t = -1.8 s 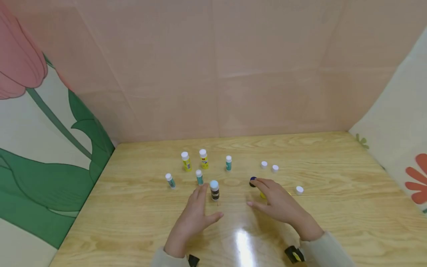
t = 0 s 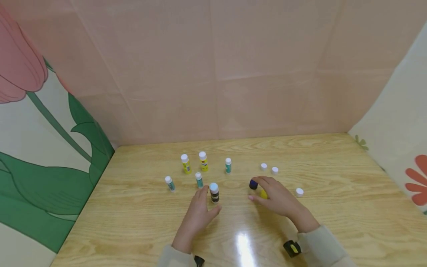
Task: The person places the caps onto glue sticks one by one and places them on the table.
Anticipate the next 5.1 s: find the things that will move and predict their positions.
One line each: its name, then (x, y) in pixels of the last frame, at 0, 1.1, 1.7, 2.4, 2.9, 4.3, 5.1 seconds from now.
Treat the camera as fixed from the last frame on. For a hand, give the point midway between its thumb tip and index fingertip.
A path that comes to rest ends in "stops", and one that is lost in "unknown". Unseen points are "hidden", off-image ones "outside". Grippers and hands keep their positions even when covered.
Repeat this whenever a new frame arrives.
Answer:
navy glue stick cap: (254, 185) (254, 185) (254, 185) (254, 185) (254, 185) (254, 193) (253, 195)

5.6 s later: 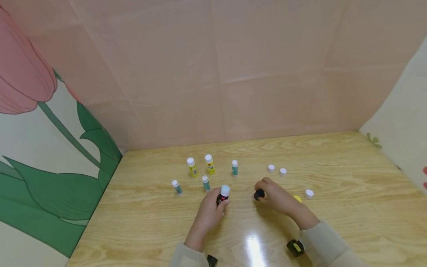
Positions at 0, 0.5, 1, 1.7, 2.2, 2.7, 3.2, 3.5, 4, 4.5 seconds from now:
large navy glue stick: (223, 197) (225, 198) (227, 200) (227, 202) (227, 201) (228, 202) (230, 202) stops
navy glue stick cap: (259, 194) (255, 193) (254, 194) (252, 195) (250, 194) (250, 193) (249, 193) (249, 193) (248, 195) (246, 196)
left hand: (238, 195) (239, 194) (240, 197) (241, 198) (241, 200) (242, 199) (244, 200) stops
right hand: (268, 195) (263, 195) (264, 195) (262, 195) (261, 196) (261, 194) (262, 192) (261, 192) stops

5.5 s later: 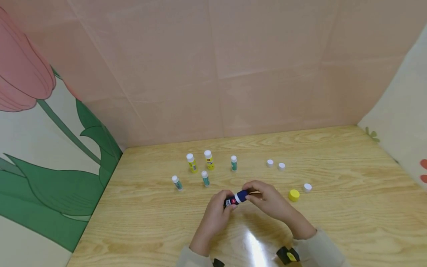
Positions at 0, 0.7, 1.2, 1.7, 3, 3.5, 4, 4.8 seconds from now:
right hand: (255, 194) (255, 195) (255, 197) (255, 196) (254, 198) stops

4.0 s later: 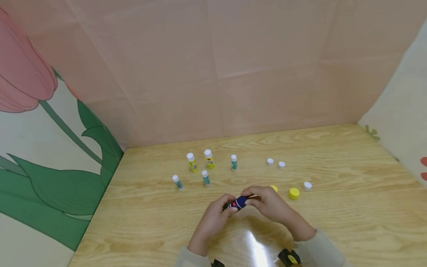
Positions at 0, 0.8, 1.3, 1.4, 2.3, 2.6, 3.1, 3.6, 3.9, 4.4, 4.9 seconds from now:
left hand: (249, 204) (249, 204) (250, 203) (250, 203) (248, 208) (246, 210) stops
right hand: (253, 201) (253, 199) (253, 198) (254, 198) (255, 201) (255, 202) (257, 202) (259, 201) (263, 200) (268, 198) (275, 196)

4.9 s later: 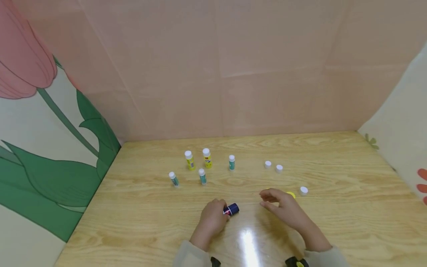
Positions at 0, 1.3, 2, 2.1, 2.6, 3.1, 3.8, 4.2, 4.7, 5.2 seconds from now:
left hand: (239, 213) (237, 210) (231, 204) (230, 204) (223, 201) (219, 199) (216, 197) (214, 196) (213, 194) (211, 191)
right hand: (271, 199) (288, 196) (295, 194) (296, 194) (299, 193) (303, 194) (308, 194) stops

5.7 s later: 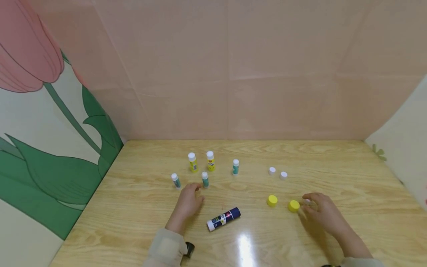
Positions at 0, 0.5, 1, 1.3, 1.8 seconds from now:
left hand: (214, 191) (214, 186) (216, 181) stops

